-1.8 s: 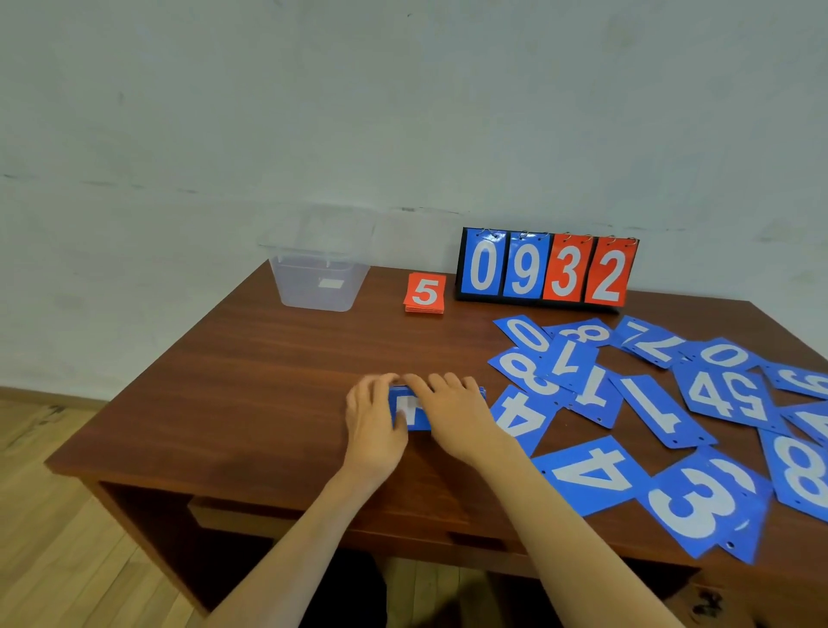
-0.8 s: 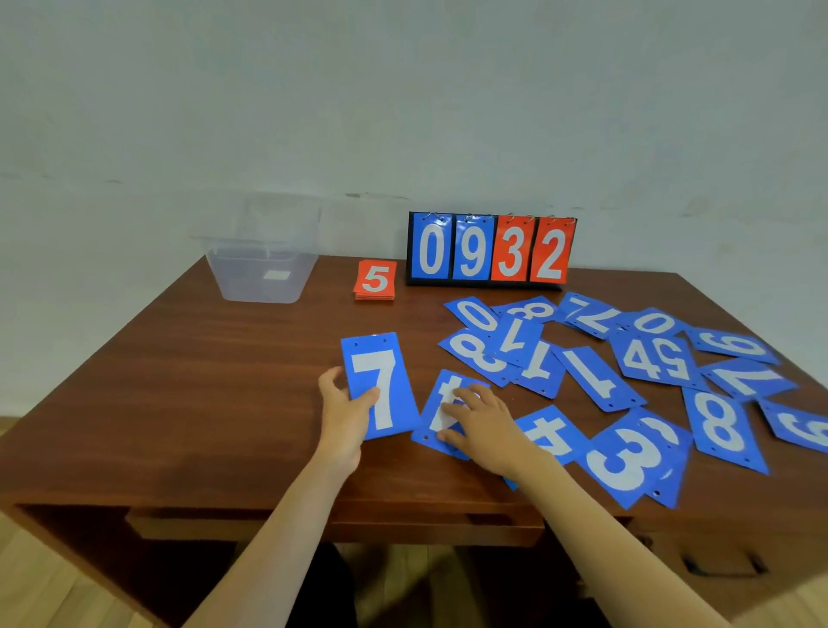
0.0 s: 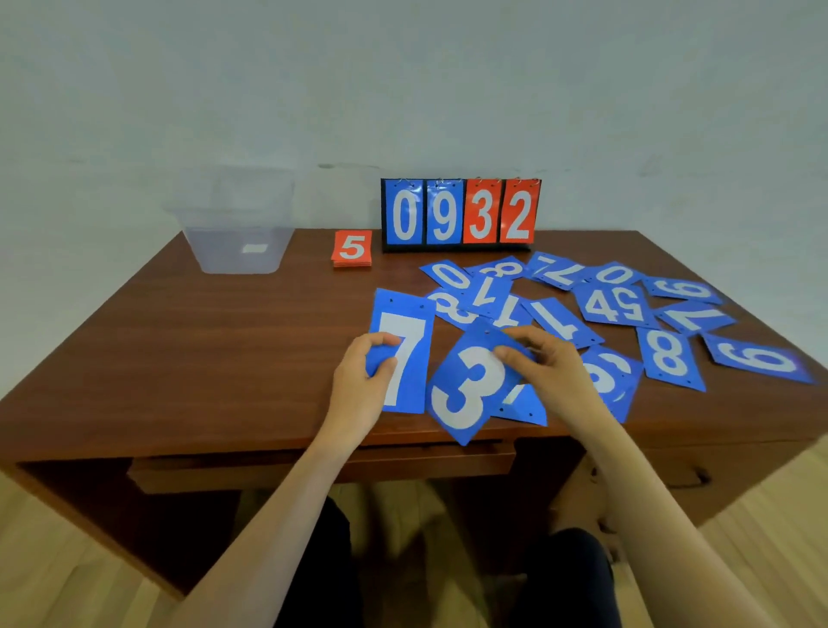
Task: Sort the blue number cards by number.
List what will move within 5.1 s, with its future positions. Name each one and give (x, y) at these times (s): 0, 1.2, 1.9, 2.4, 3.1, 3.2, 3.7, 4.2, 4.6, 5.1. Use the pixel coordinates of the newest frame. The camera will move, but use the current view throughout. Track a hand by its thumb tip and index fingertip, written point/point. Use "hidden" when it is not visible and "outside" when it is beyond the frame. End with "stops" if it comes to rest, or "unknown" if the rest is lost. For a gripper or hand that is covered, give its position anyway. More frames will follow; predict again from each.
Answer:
stack of blue number cards: (400, 351) (419, 359) (407, 336) (423, 332) (377, 299) (370, 300) (338, 314) (393, 361) (440, 352) (394, 340)
blue card numbered 4 and 5: (521, 400) (510, 393) (467, 357) (446, 364) hidden hidden hidden hidden hidden hidden
blue card numbered 0 and 1: (448, 274) (448, 274) (448, 274) (448, 274) (441, 270) (434, 272) (385, 349) (485, 400) (473, 364) hidden
left hand: (387, 353)/(397, 339) (417, 361)/(411, 344) (409, 341)/(419, 333) (419, 336)/(430, 325) (371, 296)/(374, 288) (366, 298)/(369, 288) (335, 314)/(338, 304) (382, 359)/(390, 347) (443, 336)/(448, 344) (379, 359)/(388, 335)
right hand: (494, 346)/(492, 339) (483, 424)/(484, 384) (493, 298)/(502, 291) (449, 297)/(453, 294) (417, 278)/(442, 269) (407, 278)/(430, 269) (366, 375)/(366, 359) (502, 418)/(482, 405) (491, 351)/(467, 343) (466, 340)/(478, 310)

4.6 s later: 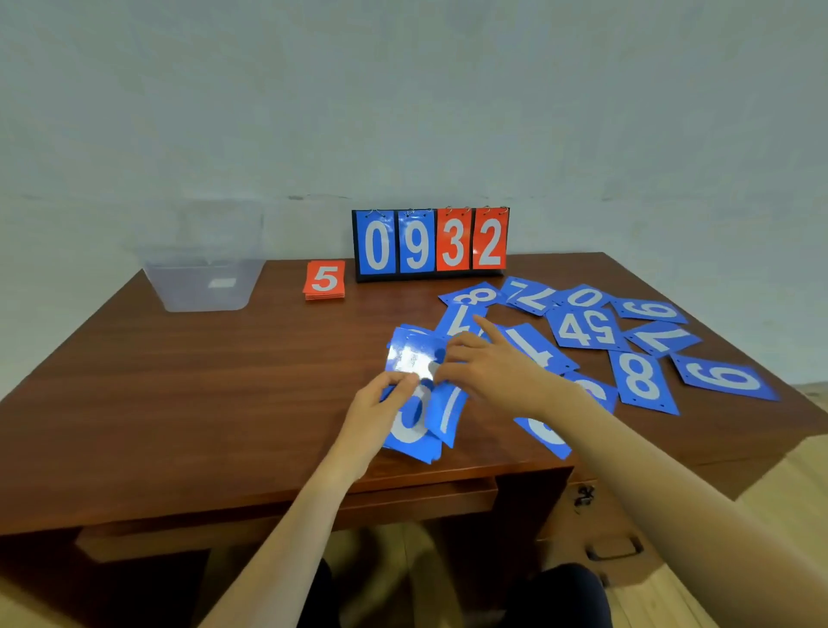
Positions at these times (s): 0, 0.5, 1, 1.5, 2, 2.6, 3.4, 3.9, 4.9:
stack of blue number cards: (414, 392) (368, 379) (331, 363) (371, 400) (376, 400) (410, 404) (450, 395) (430, 404) (425, 392)
blue card numbered 8 and 9: (424, 342) (424, 342) (392, 368) (467, 437) (479, 427) (451, 398) hidden hidden hidden
blue card numbered 3 and 2: (554, 425) (554, 425) (554, 425) (554, 425) (554, 425) (554, 425) (557, 414) (525, 417) (472, 361)
left hand: (417, 376)/(422, 383) (352, 399)/(362, 373) (324, 376)/(325, 360) (356, 420)/(373, 392) (361, 417)/(379, 391) (397, 399)/(416, 378) (435, 398)/(450, 384) (415, 410)/(430, 393) (412, 403)/(422, 379)
right hand: (466, 387)/(442, 380) (442, 373)/(453, 341) (373, 398)/(378, 385) (465, 494)/(447, 432) (504, 439)/(495, 425) (437, 359)/(416, 357) (528, 433)/(546, 398) (518, 459)/(510, 419) (498, 386)/(510, 355)

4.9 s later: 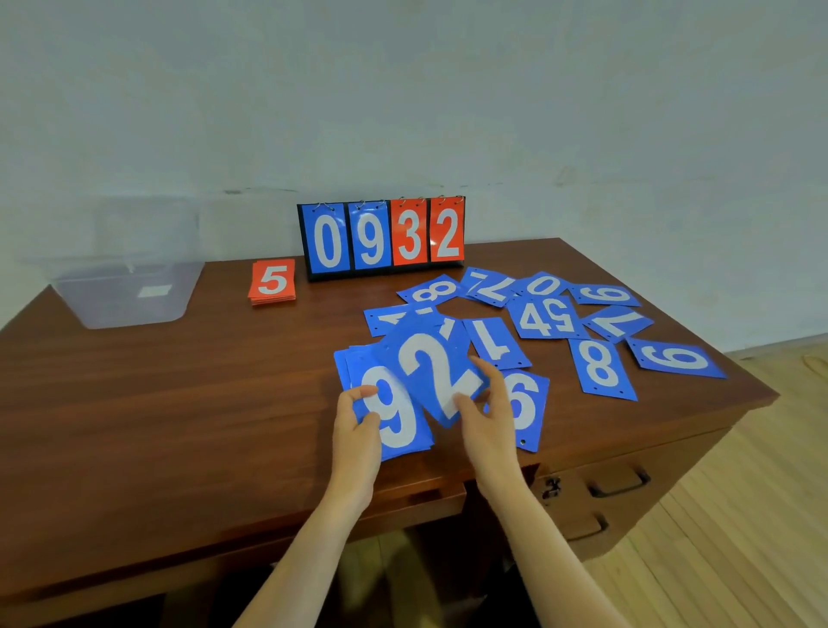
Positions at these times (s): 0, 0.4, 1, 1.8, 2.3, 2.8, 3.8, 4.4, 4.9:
stack of blue number cards: (384, 403) (384, 395) (378, 406) (381, 405) (390, 412) (398, 414) (399, 390) (376, 384) (384, 389)
blue card numbered 3 and 2: (432, 366) (400, 401) hidden hidden hidden hidden hidden hidden hidden
blue number 9 card: (523, 409) (523, 409) (505, 420) (510, 418) (512, 415) (516, 422) (410, 386) hidden hidden
blue number 1 card: (495, 343) (495, 343) (495, 343) (495, 343) (495, 343) (495, 343) (495, 343) (502, 350) (491, 382)
left hand: (371, 416)/(380, 389) (385, 399)/(372, 389) (367, 409)/(358, 396) (371, 406)/(360, 394) (379, 412)/(372, 399) (389, 414)/(380, 400) (401, 396)/(391, 385) (369, 386)/(359, 375) (376, 392)/(367, 379)
right hand: (461, 390)/(471, 357) (450, 390)/(481, 369) (493, 437)/(484, 405) (463, 418)/(492, 399) (490, 420)/(510, 411) (488, 422)/(545, 388) (421, 374)/(443, 350) (478, 357)/(506, 355) (483, 394)/(469, 362)

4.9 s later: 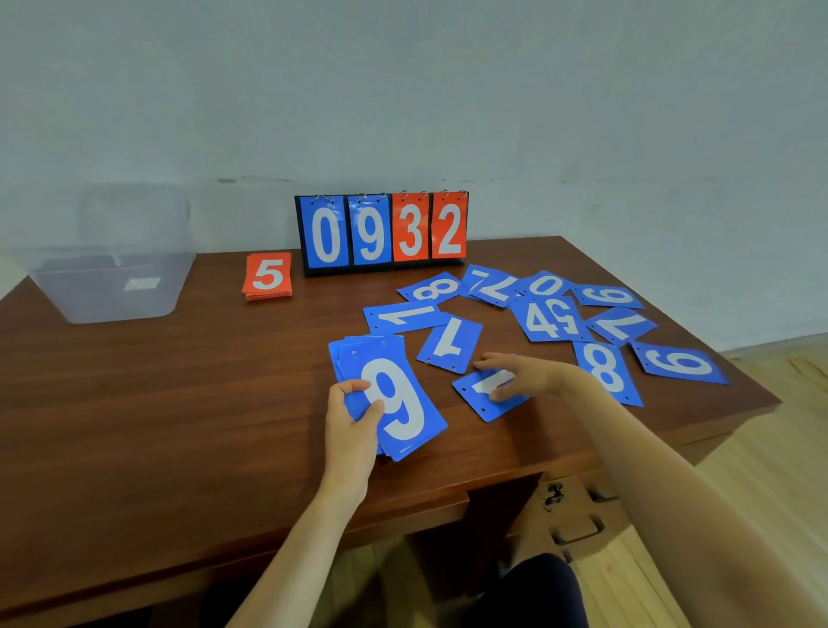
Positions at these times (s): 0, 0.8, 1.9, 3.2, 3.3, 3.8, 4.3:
stack of blue number cards: (388, 395) (415, 412) (365, 372) (422, 404) (430, 404) (488, 384) (463, 348)
blue number 1 card: (497, 387) (516, 386) hidden hidden hidden hidden hidden
blue number 1 card: (450, 342) (450, 342) (446, 343) (516, 409) (526, 390) (502, 382) hidden
left hand: (380, 397)/(371, 384) (405, 413)/(394, 398) (357, 376)/(344, 368) (412, 404)/(400, 392) (419, 404)/(407, 393) (478, 377)/(471, 370) (452, 347)/(444, 338)
right hand: (488, 399)/(473, 365) (530, 367)/(533, 351) (431, 340)/(422, 343) (504, 398)/(527, 398) (526, 378)/(532, 383) (509, 363)/(524, 361) (520, 313)/(531, 309)

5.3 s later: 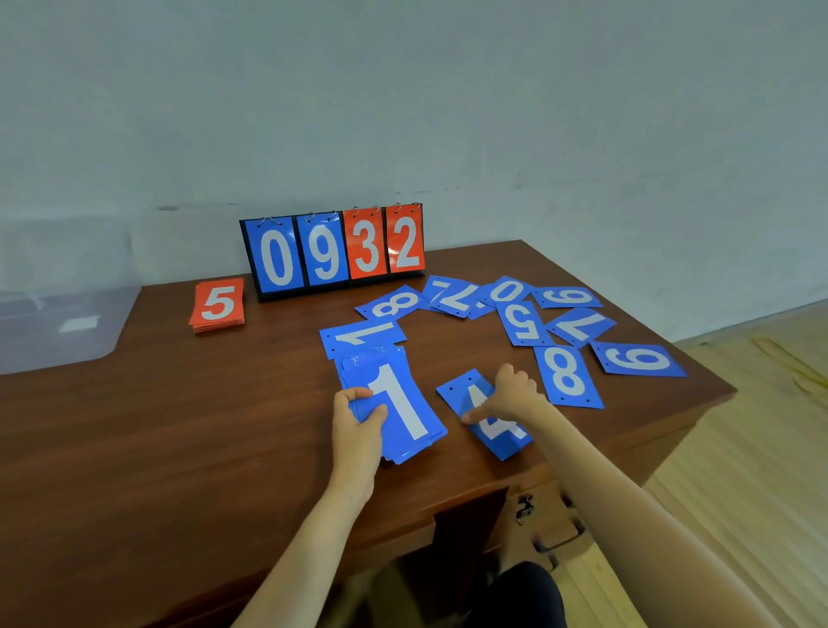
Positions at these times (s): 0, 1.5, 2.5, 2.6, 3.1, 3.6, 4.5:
stack of blue number cards: (392, 403) (476, 368) (365, 398) (358, 399) (372, 412) (398, 416) (527, 373)
blue number 8 card: (567, 374) (547, 388) (451, 389) (444, 390) (459, 398) (484, 370) hidden
left hand: (382, 401)/(372, 392) (470, 365)/(458, 355) (358, 393)/(344, 384) (350, 395)/(337, 386) (362, 408)/(348, 398) (390, 412)/(375, 401) (519, 373)/(510, 362)
right hand: (460, 417)/(499, 373) (519, 382)/(547, 382) (456, 395)/(430, 391) (437, 390)/(428, 373) (445, 413)/(490, 377) (497, 375)/(510, 359) (607, 342)/(607, 337)

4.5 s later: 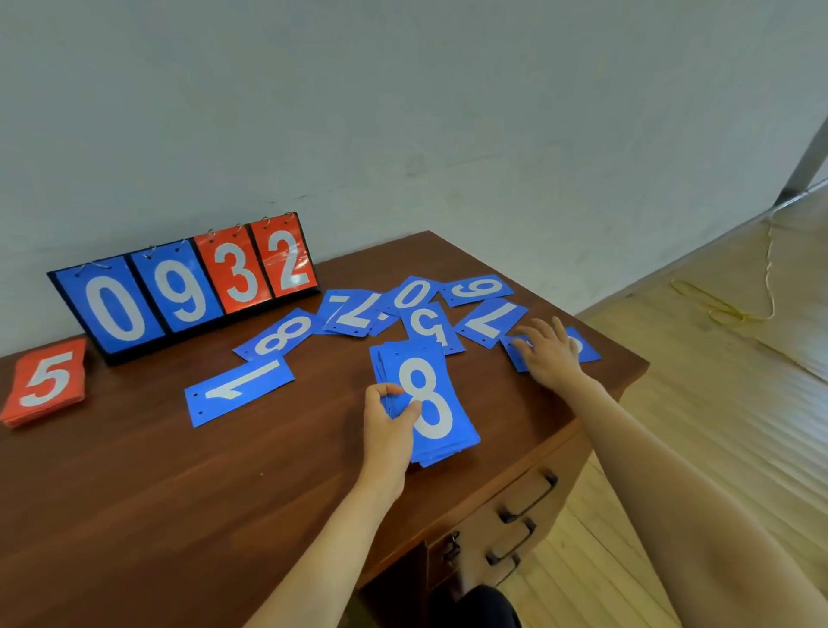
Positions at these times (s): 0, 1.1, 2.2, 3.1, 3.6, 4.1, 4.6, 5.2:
stack of blue number cards: (426, 400) (231, 505) (399, 383) (358, 431) (240, 522) (231, 532) (305, 459) (341, 397)
blue number 6 card: (551, 348) (396, 473) hidden hidden hidden hidden hidden hidden
blue number 7 card: (490, 321) (490, 321) (488, 319) (509, 387) (374, 479) (376, 470) (322, 452) hidden
left hand: (418, 400)/(404, 391) (219, 507)/(195, 498) (391, 378)/(373, 373) (347, 427)/(330, 419) (227, 522)/(205, 512) (217, 533)/(193, 525) (296, 454)/(275, 450) (330, 396)/(316, 390)
right hand: (517, 337)/(519, 329) (369, 474)/(392, 441) (476, 322)/(471, 323) (472, 381)/(493, 363) (309, 476)/(371, 439) (370, 457)/(381, 443) (331, 433)/(351, 443) (410, 331)/(434, 317)

